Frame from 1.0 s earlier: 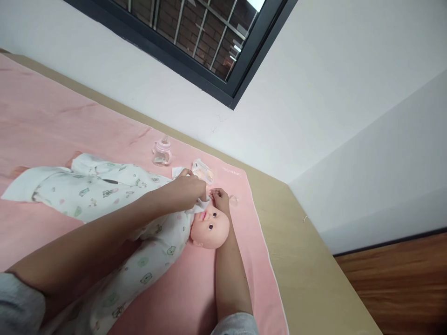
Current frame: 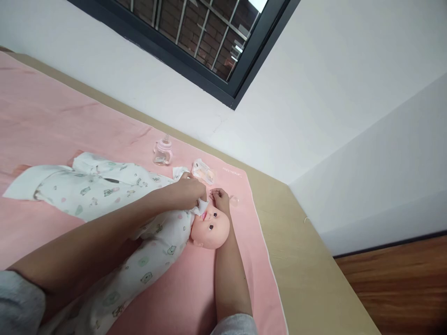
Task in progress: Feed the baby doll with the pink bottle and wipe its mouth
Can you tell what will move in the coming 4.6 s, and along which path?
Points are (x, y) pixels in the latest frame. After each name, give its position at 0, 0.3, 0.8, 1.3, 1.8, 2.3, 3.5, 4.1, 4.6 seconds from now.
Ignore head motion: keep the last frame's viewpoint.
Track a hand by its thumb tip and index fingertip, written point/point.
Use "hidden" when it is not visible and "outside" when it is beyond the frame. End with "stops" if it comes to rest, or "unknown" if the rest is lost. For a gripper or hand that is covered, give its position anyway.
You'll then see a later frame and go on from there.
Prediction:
white wipe: (200, 207) (202, 203) (205, 201) (205, 203) (205, 204) (194, 176) (209, 159) (208, 167) (206, 170)
right hand: (214, 191)/(212, 191) (215, 192)/(212, 191) (215, 192)/(212, 191) (214, 192)/(212, 191) (214, 191)/(213, 190) (207, 182)/(211, 164) (215, 158)/(216, 148) (213, 165)/(211, 162) (229, 173)/(227, 171)

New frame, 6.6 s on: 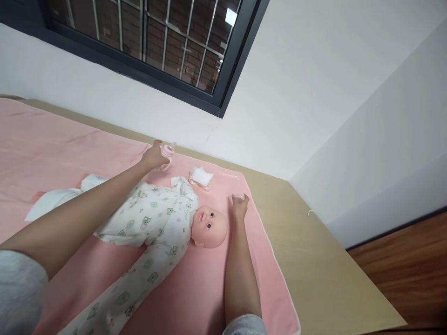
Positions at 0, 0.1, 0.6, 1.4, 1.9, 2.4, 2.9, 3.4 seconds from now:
pink baby bottle: hidden (168, 152) (198, 176) (213, 176) (236, 196) stops
clear bottle cap: (240, 198) (242, 195) (218, 171) (231, 171) (241, 187) stops
right hand: (234, 194)/(244, 193) (236, 191)/(246, 190) (214, 172)/(225, 162) (217, 175)/(239, 161) (236, 192)/(244, 180) unknown

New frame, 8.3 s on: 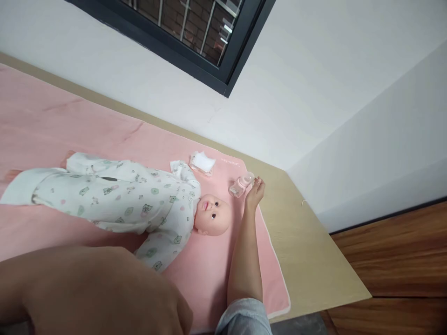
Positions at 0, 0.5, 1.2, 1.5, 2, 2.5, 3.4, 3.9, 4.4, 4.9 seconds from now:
pink baby bottle: (240, 186) (240, 186) (240, 183) (233, 170) (199, 173) (196, 177) (197, 176) (197, 176) (195, 176) (179, 150)
clear bottle cap: (249, 179) (249, 178) (253, 177) (254, 169) (219, 170) (213, 174) (212, 174) (211, 176) (210, 176) (247, 171)
right hand: (259, 180)/(257, 178) (242, 179)/(253, 174) (246, 175)/(258, 172) (246, 166)/(258, 159) (204, 170)/(221, 154) (197, 177)/(210, 161) (196, 182)/(207, 164) (194, 184)/(206, 165) (193, 185)/(206, 165) (235, 171)/(249, 160)

